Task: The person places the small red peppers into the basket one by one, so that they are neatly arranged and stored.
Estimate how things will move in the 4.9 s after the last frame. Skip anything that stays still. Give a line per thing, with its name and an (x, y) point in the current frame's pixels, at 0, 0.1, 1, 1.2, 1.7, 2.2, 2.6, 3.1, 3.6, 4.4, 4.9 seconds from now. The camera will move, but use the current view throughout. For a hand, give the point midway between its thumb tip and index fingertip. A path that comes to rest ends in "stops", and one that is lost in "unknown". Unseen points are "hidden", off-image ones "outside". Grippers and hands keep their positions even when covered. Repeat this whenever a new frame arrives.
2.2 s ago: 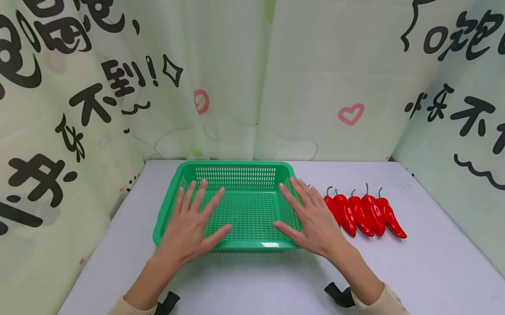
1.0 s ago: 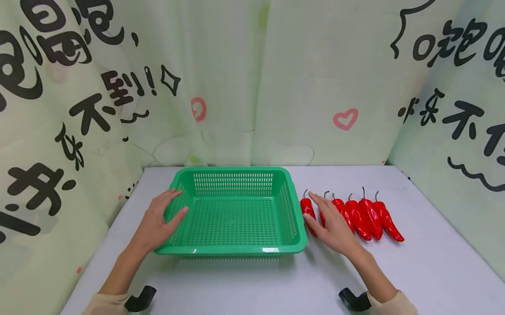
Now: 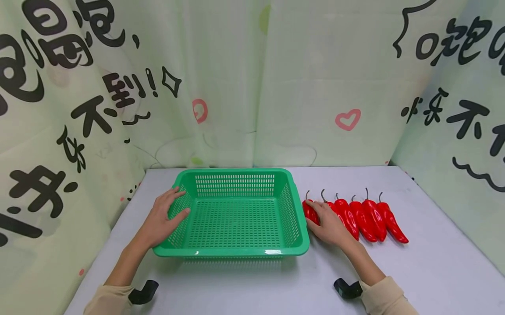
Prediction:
small red pepper: (311, 214) (311, 214) (311, 213) (313, 208) (309, 193) (298, 186) (285, 182) (270, 180) (254, 176) (234, 178) (222, 183)
right hand: (311, 210) (311, 211) (312, 209) (315, 204) (310, 191) (300, 186) (287, 181) (271, 178) (255, 173) (236, 173) (224, 178)

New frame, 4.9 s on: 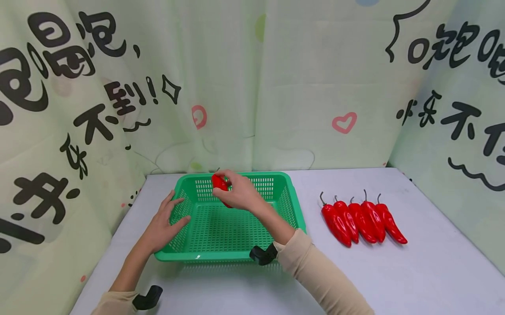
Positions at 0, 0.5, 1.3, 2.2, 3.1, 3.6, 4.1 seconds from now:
small red pepper: (222, 187) (212, 195) (210, 206) (199, 232) stops
right hand: (224, 182) (213, 189) (209, 200) (205, 209) (220, 190) (232, 198) (243, 204)

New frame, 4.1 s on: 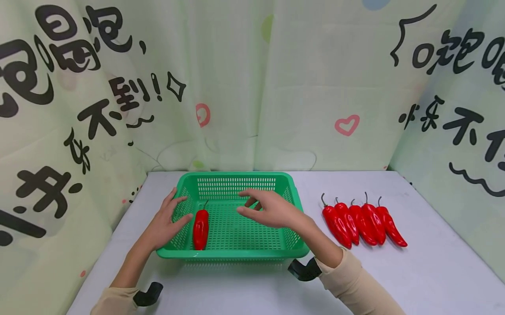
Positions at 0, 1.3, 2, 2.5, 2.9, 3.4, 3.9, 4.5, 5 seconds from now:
right hand: (246, 203) (284, 193) (306, 194) (318, 196) (325, 198) (330, 203) (331, 209) (329, 214) (325, 220)

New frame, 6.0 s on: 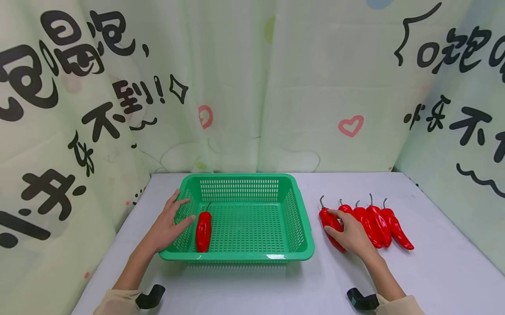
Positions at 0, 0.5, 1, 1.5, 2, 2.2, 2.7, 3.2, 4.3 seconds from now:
small red pepper: (332, 228) (333, 224) (329, 215) (322, 204) (312, 199) (307, 195) (293, 189) (279, 182) (243, 181)
right hand: (332, 220) (333, 216) (331, 207) (325, 196) (315, 191) (310, 188) (296, 181) (282, 175) (245, 173)

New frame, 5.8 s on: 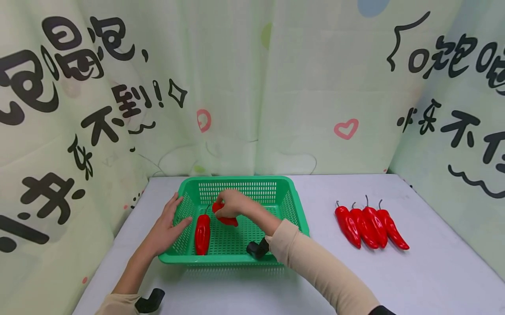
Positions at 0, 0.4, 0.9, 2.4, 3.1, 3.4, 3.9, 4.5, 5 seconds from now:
small red pepper: (223, 214) (222, 216) (219, 234) stops
right hand: (225, 209) (229, 214) (220, 217) (234, 198) (254, 202) (264, 201) (281, 200) (299, 194) (313, 193)

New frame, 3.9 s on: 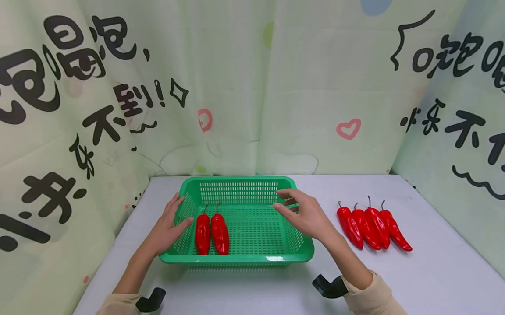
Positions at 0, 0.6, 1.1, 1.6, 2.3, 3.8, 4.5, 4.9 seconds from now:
small red pepper: (350, 227) (350, 227) (350, 227) (350, 227) (350, 227) (348, 227) (339, 227) (340, 228)
right hand: (283, 200) (300, 195) (315, 193) (328, 193) (345, 192) (344, 213) (338, 219) (340, 219)

